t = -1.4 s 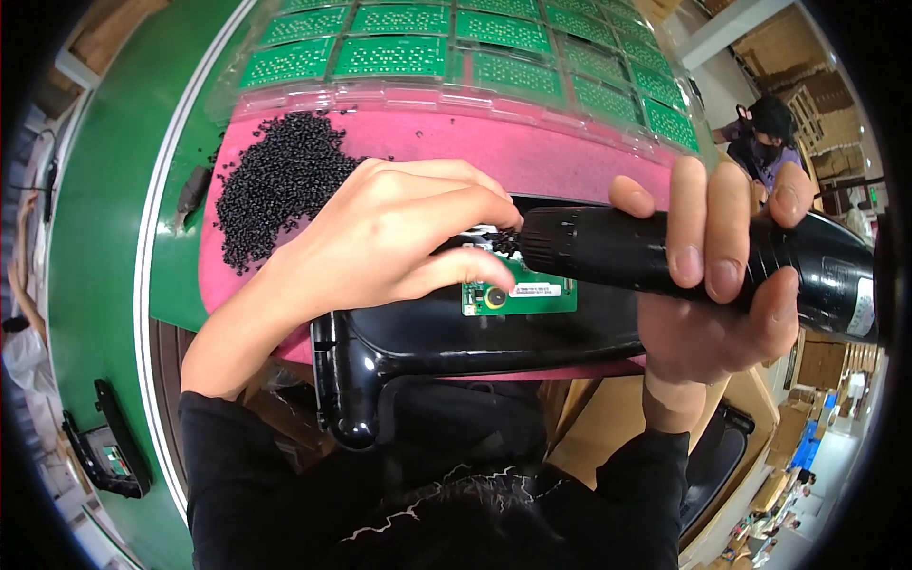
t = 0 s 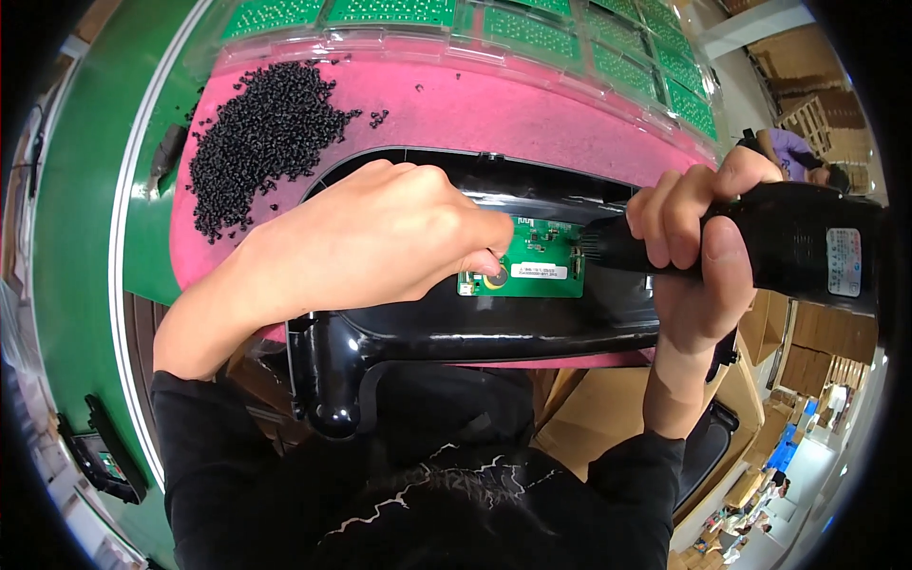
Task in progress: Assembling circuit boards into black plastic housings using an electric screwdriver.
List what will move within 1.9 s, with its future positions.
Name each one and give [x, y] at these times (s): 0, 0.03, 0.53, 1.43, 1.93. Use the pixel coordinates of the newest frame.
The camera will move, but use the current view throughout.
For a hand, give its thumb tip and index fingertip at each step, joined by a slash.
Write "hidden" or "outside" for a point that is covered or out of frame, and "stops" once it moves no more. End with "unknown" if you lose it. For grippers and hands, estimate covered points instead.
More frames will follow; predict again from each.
black electric screwdriver: [741, 242] [742, 241] [719, 347] [715, 322] [688, 258]
left hand: [483, 275]/[476, 251] [484, 276]/[475, 250] [503, 282]/[506, 250] [499, 267]/[488, 235] [488, 171]/[472, 160]
right hand: [723, 225]/[726, 169] [721, 222]/[721, 167] [828, 443]/[852, 359] [839, 407]/[853, 318] [748, 260]/[735, 164]

